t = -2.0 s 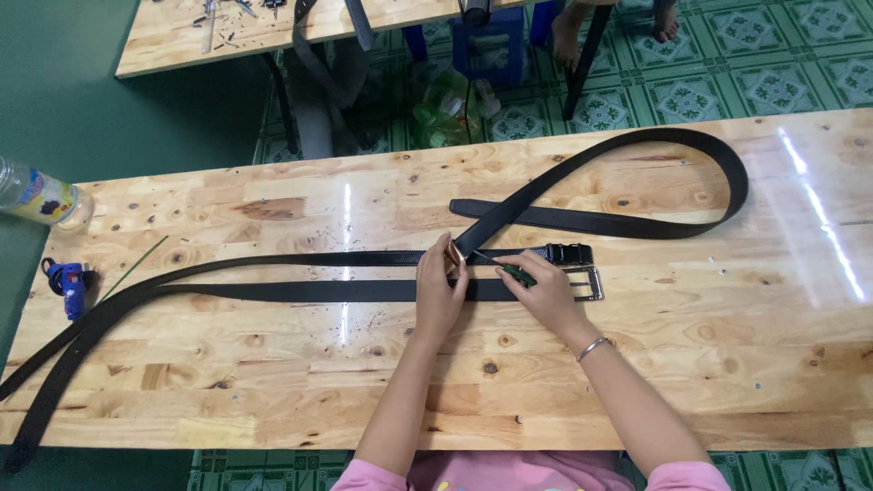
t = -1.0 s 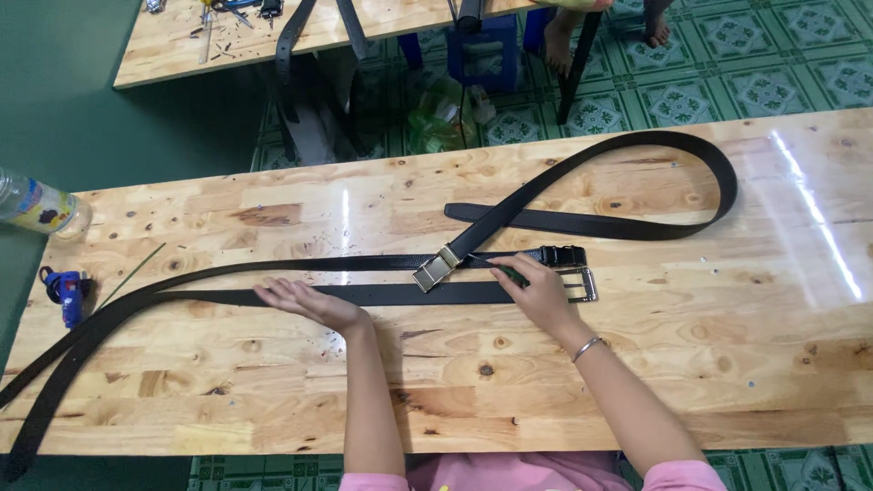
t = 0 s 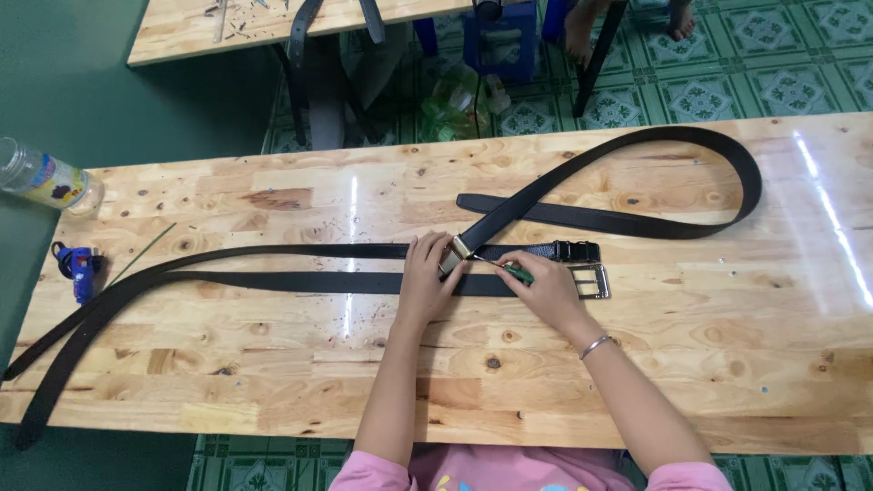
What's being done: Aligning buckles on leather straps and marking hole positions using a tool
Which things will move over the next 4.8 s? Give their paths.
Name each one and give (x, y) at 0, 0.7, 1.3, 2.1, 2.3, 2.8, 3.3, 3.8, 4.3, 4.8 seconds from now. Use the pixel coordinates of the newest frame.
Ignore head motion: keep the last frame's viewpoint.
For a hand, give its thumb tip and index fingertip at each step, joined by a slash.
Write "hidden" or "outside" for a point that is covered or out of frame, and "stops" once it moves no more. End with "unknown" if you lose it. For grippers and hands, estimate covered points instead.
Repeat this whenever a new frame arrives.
right hand: (498, 270)/(497, 261) (498, 269)/(492, 259) (496, 269)/(493, 261) (495, 265)/(489, 256) (496, 264)/(488, 256) (494, 267)/(489, 257) (500, 268)/(497, 263) (498, 269)/(496, 268) (506, 264)/(501, 267) (512, 257)/(506, 261)

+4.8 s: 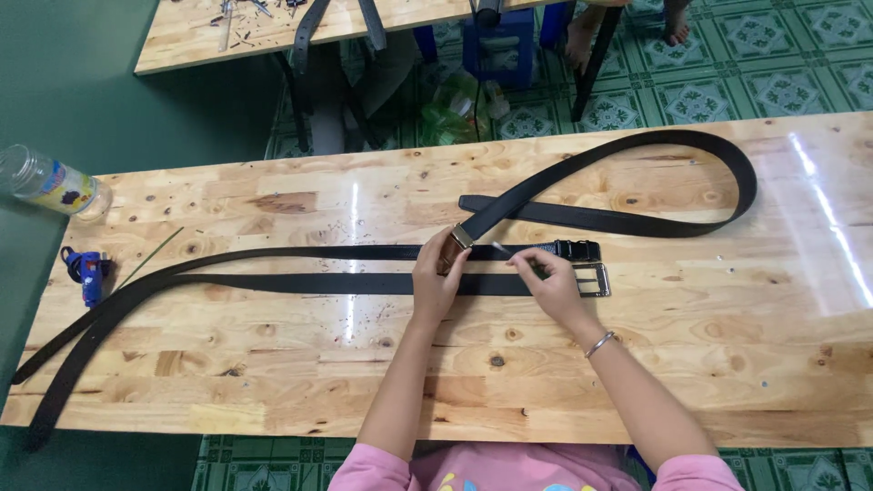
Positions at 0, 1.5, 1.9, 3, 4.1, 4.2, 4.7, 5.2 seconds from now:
small green-handled screwdriver: (524, 259) (559, 242) (554, 237) (553, 243) stops
left hand: (469, 250)/(452, 227) (470, 253)/(460, 239) (464, 252)/(435, 220) (434, 223)/(420, 188) (410, 201)/(421, 192) (411, 200)/(422, 192) (407, 179)/(420, 173) (467, 145)/(475, 137)
right hand: (515, 256)/(509, 260) (564, 232)/(555, 240) (558, 235)/(548, 244) stops

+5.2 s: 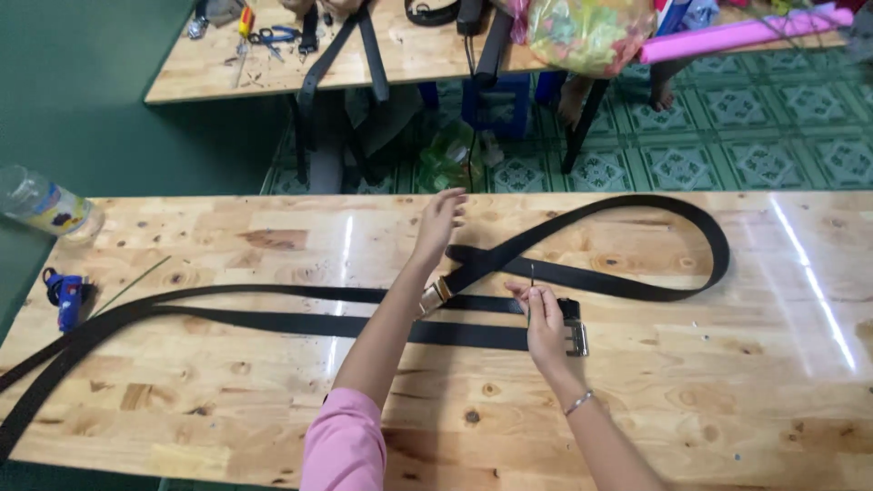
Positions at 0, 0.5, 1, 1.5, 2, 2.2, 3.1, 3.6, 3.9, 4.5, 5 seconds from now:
small green-handled screwdriver: (531, 300) (537, 292) (550, 286) (525, 293) (517, 300) (509, 301) (506, 303) (501, 307) (496, 317) (525, 302) (534, 300)
left hand: (454, 197)/(463, 190) (536, 246)/(549, 242) (512, 245)/(514, 223) (463, 304)/(444, 279) (455, 305)/(435, 281) (455, 305)/(434, 281) (442, 300)/(432, 283) (441, 299)/(432, 285) (439, 298)/(427, 280) (435, 303)/(430, 280) (427, 301)/(427, 276)
right hand: (533, 288)/(523, 299) (542, 284)/(531, 295) (550, 274)/(534, 286) (527, 292)/(515, 297) (520, 305)/(517, 295) (510, 304)/(507, 295) (501, 302)/(496, 291) (494, 308)/(491, 298) (484, 316)/(481, 311) (517, 296)/(510, 300) (528, 292)/(518, 296)

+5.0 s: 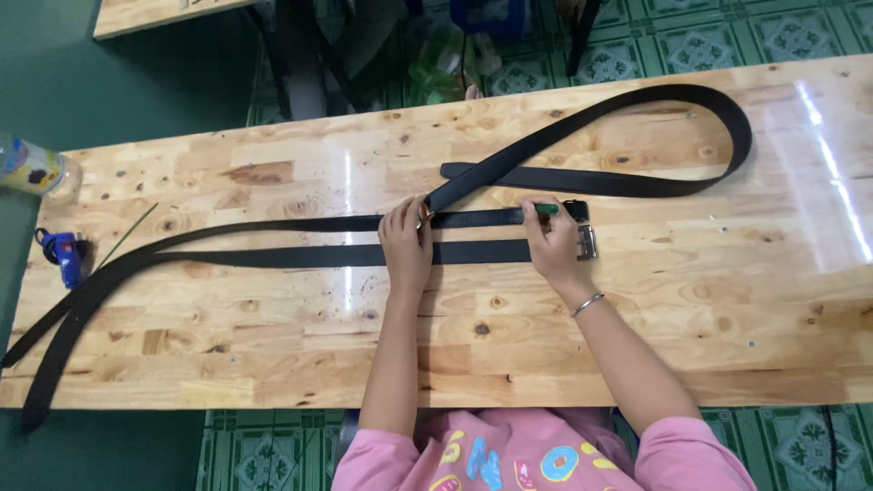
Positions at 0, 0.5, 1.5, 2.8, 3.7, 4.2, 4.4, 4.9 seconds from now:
small green-handled screwdriver: (539, 207) (546, 205) (599, 186) (610, 179) stops
left hand: (426, 222)/(423, 196) (404, 216)/(398, 196) (415, 221)/(382, 198) (385, 229)/(361, 198) (399, 162)/(399, 140) (405, 166)/(403, 146) (405, 168)/(402, 147) (397, 185)/(404, 183)
right hand: (531, 199)/(521, 206) (538, 198)/(527, 211) (593, 182)/(592, 173) (608, 180)/(608, 169) stops

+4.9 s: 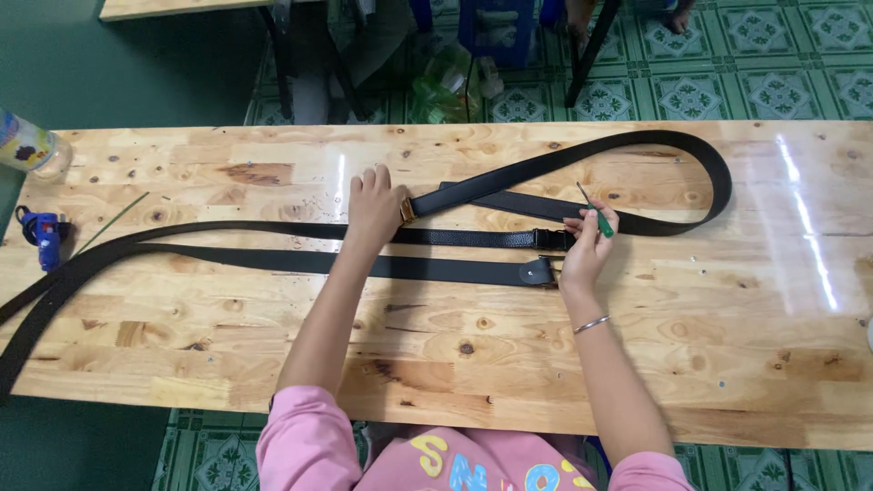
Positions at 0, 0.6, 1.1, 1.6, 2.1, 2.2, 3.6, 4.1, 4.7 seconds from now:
left hand: (395, 197)/(403, 196) (397, 190)/(401, 181) (397, 188)/(401, 173) (404, 177)/(402, 181) (453, 108)/(440, 94) (462, 109)/(450, 93) (378, 216)/(377, 192) (389, 219)/(384, 191) (392, 216)/(385, 191)

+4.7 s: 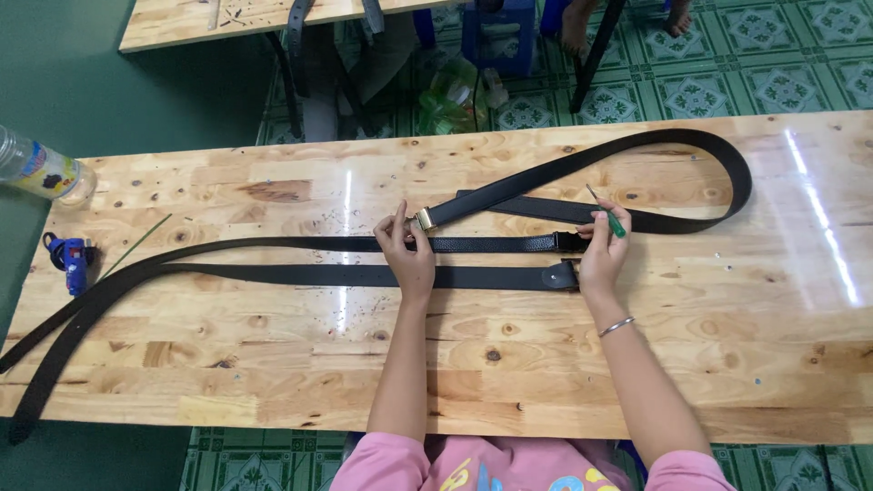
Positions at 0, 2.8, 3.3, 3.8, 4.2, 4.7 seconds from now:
small green-handled screwdriver: (608, 215) (636, 215) (641, 216) (609, 224) stops
right hand: (605, 215)/(602, 204) (638, 214)/(635, 205) (643, 209)/(630, 206) (614, 209)/(597, 221) (617, 208)/(619, 205) (615, 215)/(631, 205)

